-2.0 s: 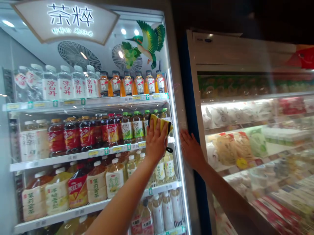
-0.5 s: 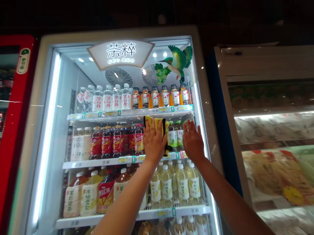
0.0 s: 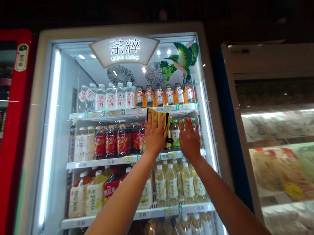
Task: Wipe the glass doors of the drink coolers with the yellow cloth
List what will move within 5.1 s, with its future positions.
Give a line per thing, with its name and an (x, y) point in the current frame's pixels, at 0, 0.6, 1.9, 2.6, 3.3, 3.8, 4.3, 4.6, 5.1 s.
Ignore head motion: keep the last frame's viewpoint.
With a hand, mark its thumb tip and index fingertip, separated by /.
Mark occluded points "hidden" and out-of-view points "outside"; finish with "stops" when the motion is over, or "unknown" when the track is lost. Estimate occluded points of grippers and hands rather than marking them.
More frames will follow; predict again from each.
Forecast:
yellow cloth with black trim: (159, 122) (142, 131) (128, 131) (118, 141) (111, 134) (102, 141) (86, 146) (82, 130) (78, 136)
left hand: (166, 129)/(165, 115) (150, 138)/(148, 123) (135, 136)/(128, 121) (128, 148)/(117, 133) (122, 142)/(118, 128) (110, 151)/(109, 138) (94, 154)/(91, 140) (88, 135)/(88, 123) (84, 143)/(86, 130)
right hand: (180, 133)/(179, 120) (158, 138)/(153, 127) (135, 131)/(127, 125) (125, 140)/(122, 139) (128, 142)/(127, 130) (117, 148)/(115, 134) (102, 150)/(100, 137) (97, 142)/(93, 130) (94, 146)/(91, 133)

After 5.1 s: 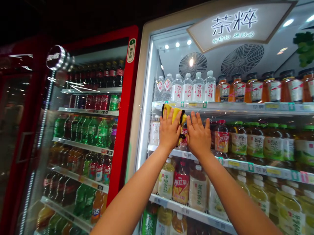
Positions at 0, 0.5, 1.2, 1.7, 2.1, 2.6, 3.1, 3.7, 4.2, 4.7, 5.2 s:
yellow cloth with black trim: (173, 117) (160, 126) (140, 117) (141, 116) (149, 125) (158, 120) (170, 109) (190, 106) (201, 98) (209, 108) (231, 114)
left hand: (178, 125)/(181, 112) (164, 135)/(167, 123) (144, 122)/(144, 111) (146, 119)/(145, 108) (152, 130)/(154, 119) (161, 131)/(165, 119) (174, 120)/(178, 107) (197, 117)/(199, 103) (207, 107)/(209, 91) (219, 116)/(219, 101) (236, 125)/(241, 109)
right hand: (188, 130)/(186, 116) (170, 136)/(170, 124) (154, 140)/(151, 129) (160, 135)/(156, 122) (165, 134)/(163, 121) (170, 134)/(167, 123) (187, 124)/(184, 111) (212, 125)/(209, 111) (221, 126)/(216, 114) (248, 126)/(241, 113) (278, 130)/(269, 116)

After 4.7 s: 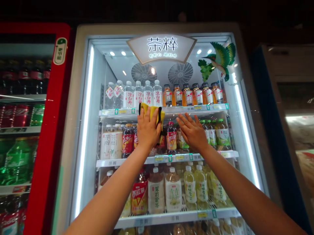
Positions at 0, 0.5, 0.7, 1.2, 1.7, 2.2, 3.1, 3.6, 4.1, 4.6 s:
yellow cloth with black trim: (151, 116) (167, 121) (173, 105) (190, 106) (204, 114) (227, 122) (242, 105) (241, 99) (239, 95) (239, 96)
left hand: (159, 123)/(158, 109) (172, 129)/(173, 116) (183, 110)/(179, 97) (197, 114)/(197, 101) (208, 124)/(212, 110) (229, 134)/(238, 122) (248, 115)/(250, 103) (249, 106)/(249, 95) (246, 101)/(246, 90) (245, 102)/(245, 91)
right hand: (180, 129)/(175, 118) (198, 129)/(192, 119) (205, 125)/(200, 114) (217, 126)/(211, 115) (228, 124)/(225, 112) (246, 125)/(241, 115) (268, 116)/(259, 106) (262, 112)/(255, 101) (260, 107)/(251, 97) (263, 108)/(254, 99)

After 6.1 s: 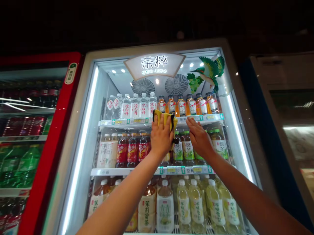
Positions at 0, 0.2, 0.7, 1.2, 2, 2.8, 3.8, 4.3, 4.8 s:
yellow cloth with black trim: (164, 122) (167, 115) (148, 123) (123, 129) (112, 122) (80, 126) (88, 115) (99, 113) (97, 126)
left hand: (171, 128)/(169, 116) (173, 123)/(173, 111) (153, 131)/(154, 118) (128, 133)/(128, 121) (118, 125)/(117, 115) (87, 129)/(85, 118) (94, 119)/(94, 108) (105, 117)/(103, 106) (90, 129)/(97, 119)
right hand: (191, 132)/(184, 120) (181, 127)/(174, 114) (168, 135)/(160, 122) (150, 138)/(144, 126) (135, 134)/(129, 125) (108, 144)/(102, 132) (113, 139)/(109, 127) (120, 136)/(118, 126) (99, 140)/(100, 127)

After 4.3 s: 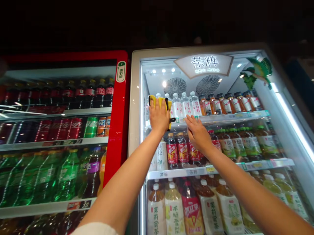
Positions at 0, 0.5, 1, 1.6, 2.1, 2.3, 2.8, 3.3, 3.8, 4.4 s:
yellow cloth with black trim: (160, 106) (168, 118) (183, 114) (204, 112) (223, 105) (224, 97) (248, 94) (266, 91) (284, 93) (294, 96)
left hand: (167, 110)/(164, 99) (165, 121)/(164, 111) (171, 135)/(169, 122) (188, 143)/(187, 130) (212, 135)/(209, 121) (220, 131)/(216, 117) (245, 129)/(242, 116) (265, 132)/(262, 117) (278, 133)/(277, 118) (284, 135)/(283, 120)
right hand: (189, 128)/(183, 118) (173, 132)/(169, 119) (186, 125)/(182, 112) (197, 120)/(197, 110) (216, 115)/(216, 104) (219, 105)/(217, 97) (242, 101)/(238, 93) (259, 98)/(256, 89) (277, 99)/(273, 91) (287, 105)/(281, 96)

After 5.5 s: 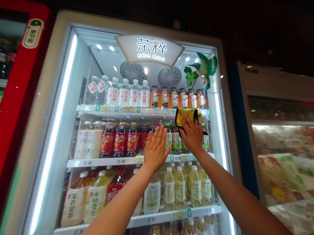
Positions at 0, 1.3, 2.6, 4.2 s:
yellow cloth with black trim: (188, 119) (127, 125) (59, 161) (46, 216)
left hand: (171, 145)/(166, 129) (95, 162)/(87, 142) (26, 210)/(8, 186) (32, 201)/(31, 196)
right hand: (182, 127)/(181, 115) (120, 136)/(118, 123) (54, 174)/(39, 161) outside/(36, 214)

